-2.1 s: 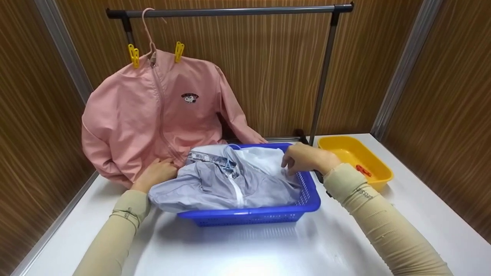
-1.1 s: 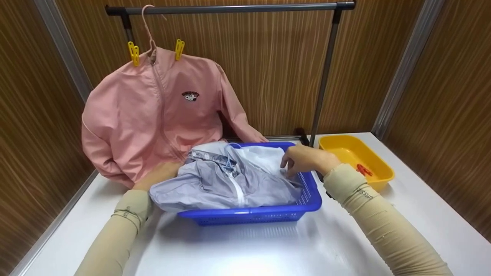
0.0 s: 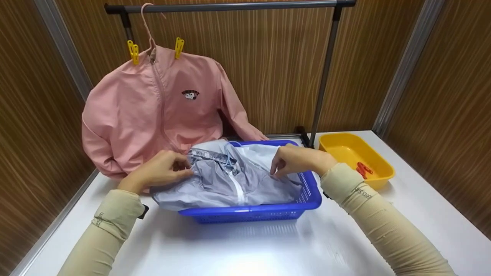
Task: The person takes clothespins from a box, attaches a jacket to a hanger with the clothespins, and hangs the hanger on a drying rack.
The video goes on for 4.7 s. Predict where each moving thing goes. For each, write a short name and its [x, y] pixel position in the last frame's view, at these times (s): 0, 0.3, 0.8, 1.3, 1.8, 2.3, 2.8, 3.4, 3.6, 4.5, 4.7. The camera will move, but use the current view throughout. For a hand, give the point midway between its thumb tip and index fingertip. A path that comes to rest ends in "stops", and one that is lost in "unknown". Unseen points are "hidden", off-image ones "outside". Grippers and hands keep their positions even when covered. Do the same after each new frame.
light gray zip jacket: [228, 178] [228, 178] [229, 177] [229, 177] [229, 176] [229, 174] [230, 173] [231, 171] [231, 170] [240, 168] [241, 168]
light blue hanger: [229, 159] [229, 159] [229, 159] [228, 152] [228, 143] [227, 138] [227, 136] [227, 131] [228, 130] [244, 123] [245, 124]
blue plastic basket: [250, 197] [250, 197] [250, 197] [250, 197] [250, 197] [250, 197] [250, 197] [250, 197] [251, 197] [258, 201] [260, 201]
left hand: [196, 172] [197, 173] [197, 173] [194, 169] [192, 162] [190, 159] [191, 158] [192, 152] [194, 149] [207, 142] [208, 144]
right hand: [277, 175] [277, 177] [277, 178] [278, 176] [277, 171] [279, 166] [280, 160] [282, 154] [283, 153] [291, 152] [285, 149]

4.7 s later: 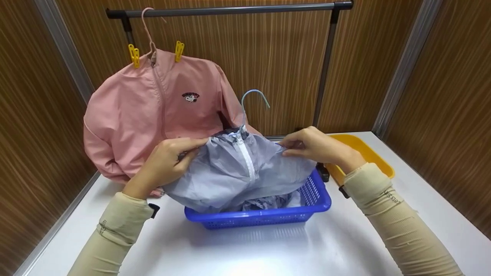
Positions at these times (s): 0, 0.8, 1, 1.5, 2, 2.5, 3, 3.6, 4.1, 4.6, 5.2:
light gray zip jacket: [241, 169] [243, 173] [244, 174] [243, 174] [242, 175] [245, 172] [248, 171] [255, 172] [255, 175] stops
light blue hanger: [245, 126] [249, 131] [249, 131] [249, 131] [249, 130] [255, 127] [260, 124] [268, 121] [265, 127] stops
blue plastic basket: [258, 202] [258, 202] [258, 202] [258, 202] [258, 202] [258, 202] [262, 204] [270, 208] stops
left hand: [208, 145] [213, 149] [211, 150] [197, 157] [189, 161] [193, 158] [197, 156] [204, 151] [203, 155] stops
right hand: [284, 151] [278, 149] [278, 148] [279, 147] [280, 147] [285, 145] [290, 143] [299, 140] [296, 145] [295, 149] [295, 151]

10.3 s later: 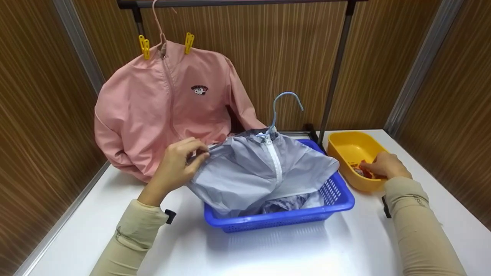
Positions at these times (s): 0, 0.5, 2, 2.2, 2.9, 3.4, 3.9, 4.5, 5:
light blue hanger: [274, 126] [274, 126] [273, 126] [273, 126] [273, 126] [273, 126] [276, 110] stops
red clothespin: [365, 164] [362, 160] [340, 117] [331, 117] [310, 119] [282, 129] [248, 139] [236, 143] [234, 143]
right hand: [369, 169] [372, 163] [351, 116] [344, 115] [324, 116] [297, 125] [261, 135] [249, 138] [245, 137]

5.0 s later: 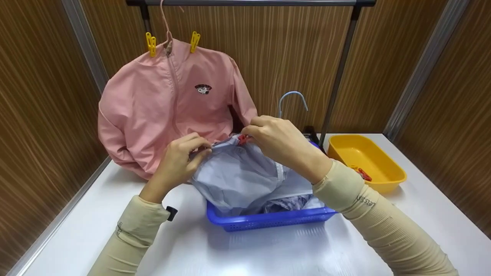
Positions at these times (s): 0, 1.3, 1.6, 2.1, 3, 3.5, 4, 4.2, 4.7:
light blue hanger: [281, 113] [280, 110] [279, 111] [276, 125] stops
right hand: [250, 136] [258, 129] [275, 125] [307, 114] [347, 117] [362, 142] [367, 171] stops

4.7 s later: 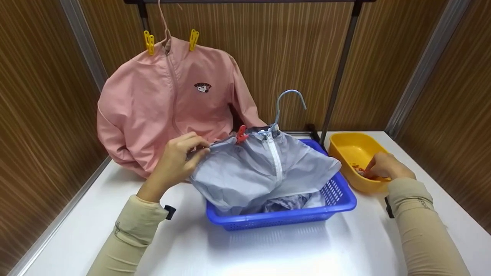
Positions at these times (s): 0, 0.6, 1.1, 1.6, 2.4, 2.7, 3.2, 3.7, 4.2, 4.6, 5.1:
red clothespin: [364, 172] [366, 172] [371, 166] [371, 161] [370, 148] [367, 142] [359, 136] [348, 132] [339, 132] [335, 133] [328, 135]
right hand: [368, 173] [371, 175] [374, 165] [374, 157] [374, 143] [370, 139] [364, 132] [354, 128] [346, 130] [342, 131] [336, 132]

